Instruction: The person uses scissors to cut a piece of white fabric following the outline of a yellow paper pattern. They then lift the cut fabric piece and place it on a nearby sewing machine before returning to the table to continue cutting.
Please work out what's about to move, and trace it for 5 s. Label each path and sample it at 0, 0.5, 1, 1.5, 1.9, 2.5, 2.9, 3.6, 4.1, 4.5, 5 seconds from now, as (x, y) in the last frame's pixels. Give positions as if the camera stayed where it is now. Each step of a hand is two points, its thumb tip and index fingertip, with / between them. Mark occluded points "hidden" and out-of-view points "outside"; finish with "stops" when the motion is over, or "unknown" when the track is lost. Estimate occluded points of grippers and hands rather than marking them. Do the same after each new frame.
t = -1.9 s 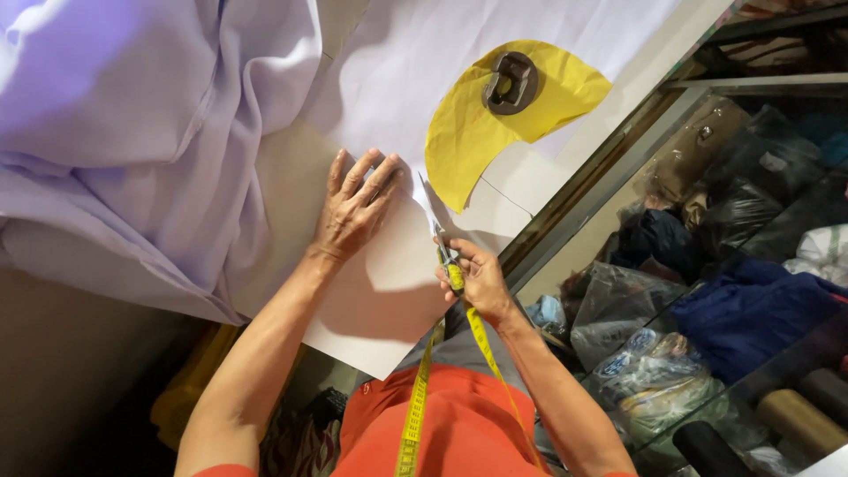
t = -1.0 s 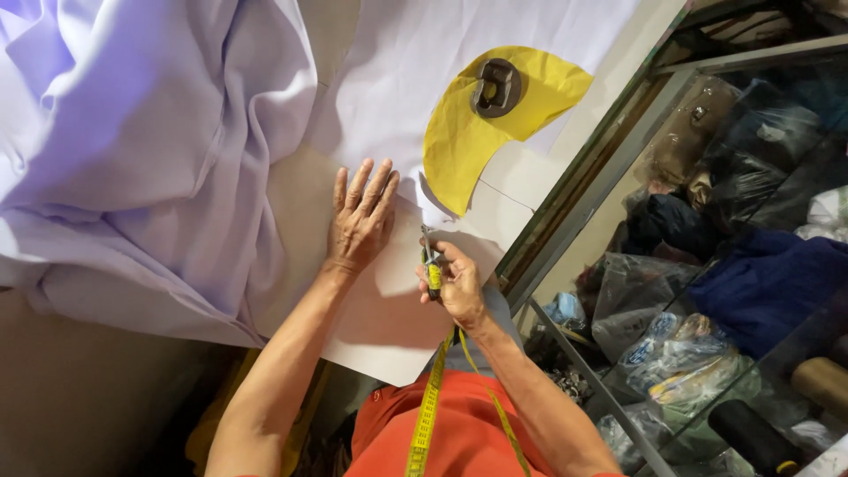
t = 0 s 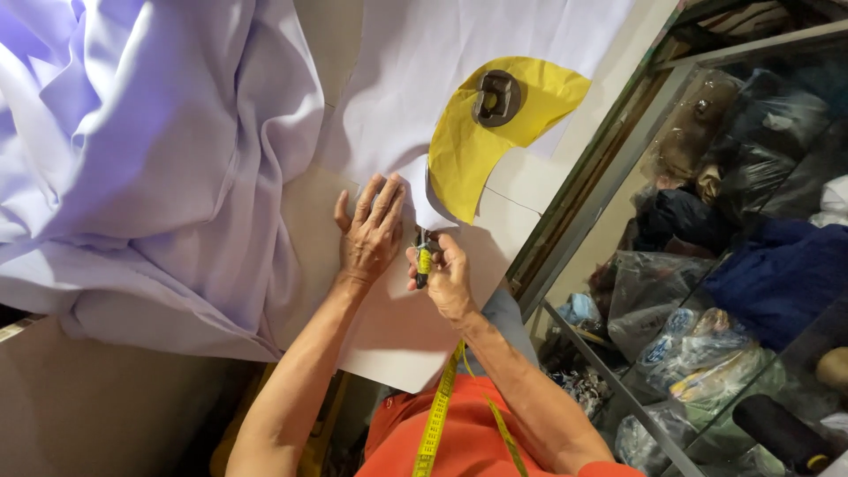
scissors with yellow-black handles: (424, 241) (417, 225) (415, 209) (419, 195) (422, 179) (427, 162) (426, 159) (517, 310) (632, 195) (677, 128) (666, 135)
large white fabric sheet: (232, 143) (232, 143) (232, 143) (232, 143) (232, 143) (232, 143) (232, 143) (251, 169) outside stops
left hand: (393, 215)/(404, 189) (394, 214)/(405, 188) (397, 216)/(402, 187) (396, 216)/(404, 194) (395, 218)/(401, 195) (385, 214)/(400, 198) (397, 214)/(402, 192) (335, 106)/(331, 94) (395, 223)/(393, 202) (585, 175)/(587, 151) (528, 185)/(500, 154)
right hand: (409, 251)/(416, 240) (400, 233)/(410, 226) (398, 213)/(407, 210) (400, 199)/(409, 193) (406, 186)/(413, 183) (416, 161)/(416, 165) (410, 162)/(416, 165) (513, 343)/(512, 310) (627, 225)/(623, 192) (681, 157)/(666, 131) (668, 162)/(650, 137)

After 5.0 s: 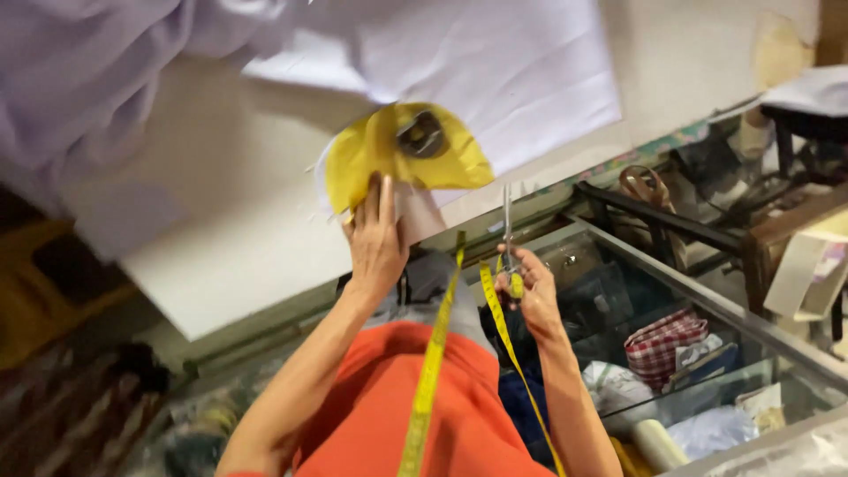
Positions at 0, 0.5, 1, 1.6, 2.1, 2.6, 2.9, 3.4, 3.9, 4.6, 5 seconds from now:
scissors with yellow-black handles: (509, 254) (491, 248) (544, 230) (524, 215) (517, 213) (515, 202) (515, 201) (508, 188) (507, 180) (508, 164) (508, 156)
left hand: (396, 219)/(387, 178) (396, 216)/(365, 188) (454, 188)/(452, 167) (476, 166)/(473, 143) (475, 168)/(471, 142) (475, 169)/(464, 142) (474, 169)/(463, 142) (472, 168)/(463, 141) stops
right hand: (496, 274)/(501, 249) (486, 274)/(484, 244) (552, 256)/(543, 230) (533, 250)/(523, 219) (519, 247)/(516, 214) (525, 237)/(513, 204) (523, 230)/(514, 203) (522, 219)/(511, 189) (517, 207)/(504, 180) (512, 189)/(501, 159) (514, 183)/(503, 153)

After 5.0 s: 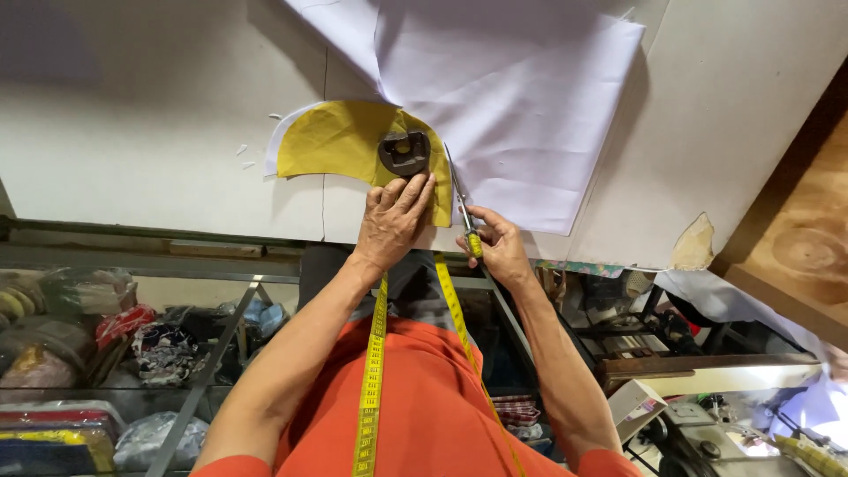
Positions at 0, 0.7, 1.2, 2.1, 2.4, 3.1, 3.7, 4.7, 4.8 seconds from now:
scissors with yellow-black handles: (465, 215) (474, 202) (474, 183) (475, 157) (474, 143) (463, 131) (494, 106) (493, 129) (493, 129)
left hand: (427, 203)/(433, 179) (426, 206)/(432, 179) (426, 204)/(431, 179) (427, 202)/(432, 178) (427, 202)/(432, 179) (427, 202)/(432, 178) (428, 215)/(434, 186) (388, 229)/(392, 226) (396, 222)/(402, 214)
right hand: (457, 241)/(462, 209) (469, 229)/(470, 194) (479, 217)/(475, 179) (483, 191)/(472, 153) (491, 181)/(473, 148) (493, 160)/(465, 129) (521, 145)/(526, 116) (416, 177)/(385, 139) (421, 174)/(387, 136)

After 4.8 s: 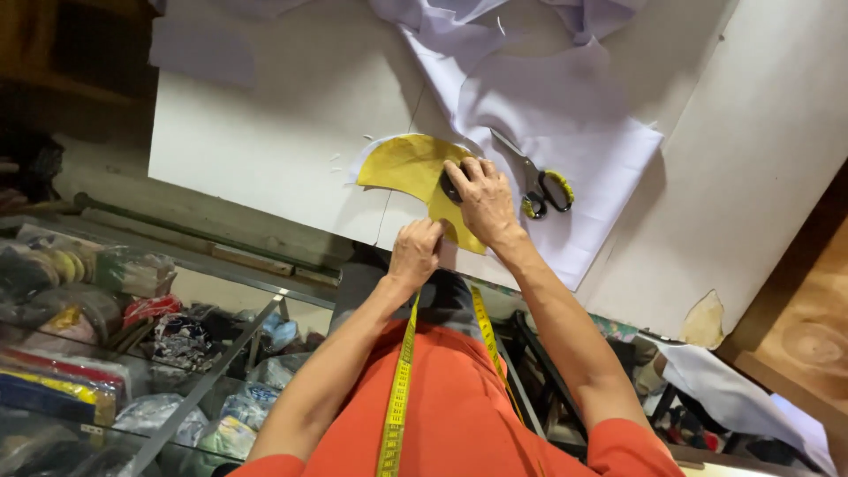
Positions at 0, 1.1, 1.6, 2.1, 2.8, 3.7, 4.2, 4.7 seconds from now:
yellow paper pattern: (421, 171) (640, 129) (623, 136) stops
dark round metal weight: (456, 182) (609, 176) (593, 163) (602, 161) stops
curved white fabric cutout: (360, 160) (360, 160) (436, 190) (520, 219) (590, 417) outside outside outside
left hand: (438, 238)/(445, 231) (567, 202)/(587, 175) (418, 166)/(405, 163) (507, 187)/(528, 176) (538, 307)/(535, 305) (703, 475)/(711, 469) (693, 420)/(685, 408) (622, 345)/(613, 334)
right hand: (467, 202)/(449, 164) (586, 191)/(639, 163) (566, 188)/(611, 153) (516, 250)/(529, 241) (627, 431)/(617, 445) outside outside outside

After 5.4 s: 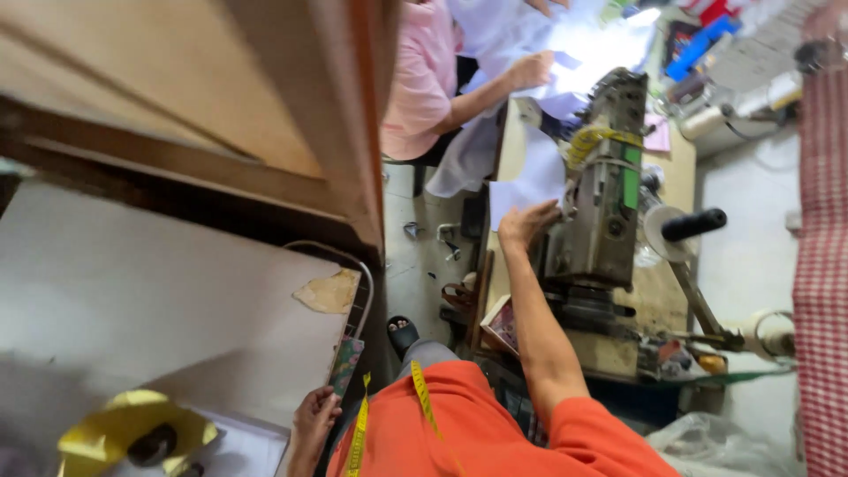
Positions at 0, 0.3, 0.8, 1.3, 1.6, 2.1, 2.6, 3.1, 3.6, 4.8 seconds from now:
scissors with yellow-black handles: (189, 470) (189, 470) (189, 470) (189, 470) (189, 470) (189, 470) (189, 470) (189, 470) (189, 470) (127, 403)
yellow paper pattern: (130, 427) (130, 427) (130, 427) (130, 427) (130, 427) (130, 427) (130, 427) (130, 427) (146, 415) (200, 376)
dark round metal weight: (151, 445) (151, 445) (151, 445) (151, 445) (151, 445) (149, 444) (139, 453) (209, 368) (199, 374) (199, 374)
left hand: (333, 395)/(333, 389) (325, 417)/(326, 410) outside outside outside outside outside outside outside (101, 421)/(100, 421)
right hand: (516, 208)/(557, 202) (449, 254)/(463, 235) (284, 435)/(271, 432) outside outside (165, 445)/(132, 439) (166, 457)/(134, 445) (227, 373)/(206, 353) (197, 400)/(187, 377) (231, 376)/(233, 350)

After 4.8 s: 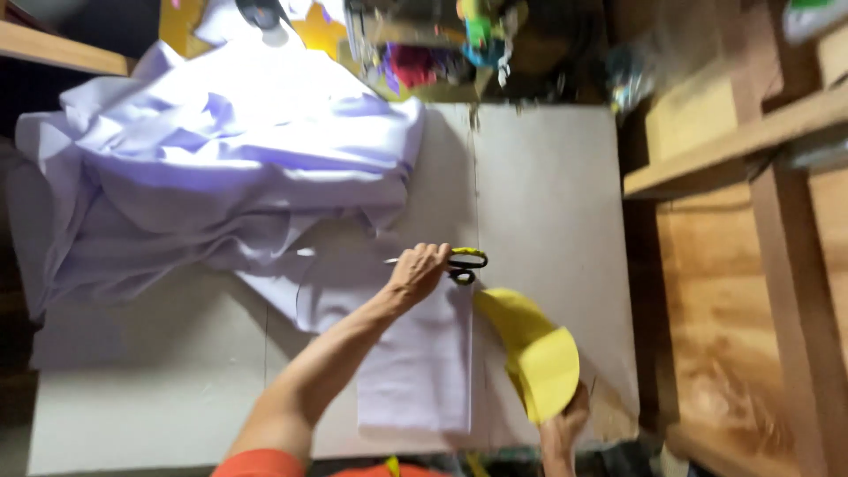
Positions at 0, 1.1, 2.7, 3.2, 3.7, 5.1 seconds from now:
scissors with yellow-black handles: (448, 262) (486, 231) stops
yellow paper pattern: (537, 355) (418, 265) (451, 230) (450, 231) (451, 241) outside
folded white fabric panel: (245, 24) (245, 24) (245, 24) outside outside outside
left hand: (441, 258)/(440, 256) (293, 149)/(296, 133) outside unknown
right hand: (543, 382)/(564, 372) (410, 212)/(412, 217) (407, 185)/(419, 157) (415, 188)/(420, 160) (411, 183)/(425, 161) outside

